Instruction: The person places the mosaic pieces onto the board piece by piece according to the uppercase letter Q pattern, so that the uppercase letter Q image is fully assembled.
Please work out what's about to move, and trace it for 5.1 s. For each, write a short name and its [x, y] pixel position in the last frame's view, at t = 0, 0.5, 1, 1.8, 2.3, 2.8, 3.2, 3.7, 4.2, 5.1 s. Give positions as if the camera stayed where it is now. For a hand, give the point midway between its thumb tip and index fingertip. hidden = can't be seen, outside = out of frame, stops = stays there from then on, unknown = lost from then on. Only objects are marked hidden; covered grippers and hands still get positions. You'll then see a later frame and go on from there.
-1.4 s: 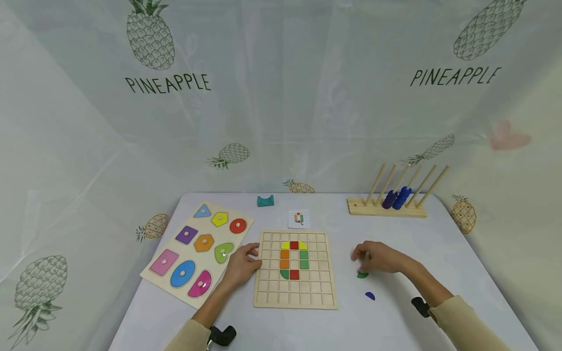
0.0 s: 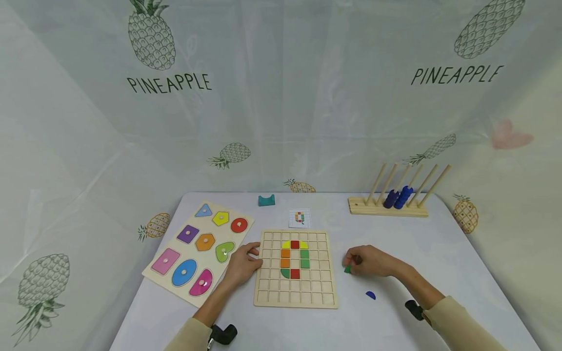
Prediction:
green quarter-circle mosaic piece: [348, 270] [325, 269] [307, 273] stops
blue semicircle mosaic piece: [371, 294] [371, 294] [371, 294] [371, 294] [371, 294] [371, 294] [371, 294] [371, 295] [364, 287] [361, 284]
right hand: [352, 272] [327, 270] [308, 276] [304, 277] [304, 279] [313, 273] [349, 273] [370, 291] stops

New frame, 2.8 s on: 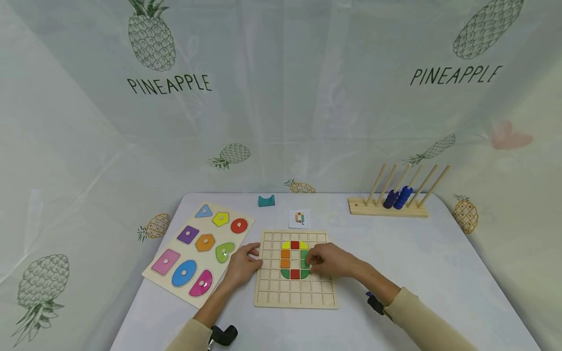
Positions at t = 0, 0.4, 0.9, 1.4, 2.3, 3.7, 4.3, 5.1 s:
blue semicircle mosaic piece: [369, 293] [369, 293] [371, 295] [364, 288] [361, 285] [306, 286] stops
right hand: [313, 273] [349, 274] [370, 291] [369, 291] [366, 292] [308, 292] [306, 297] [308, 297]

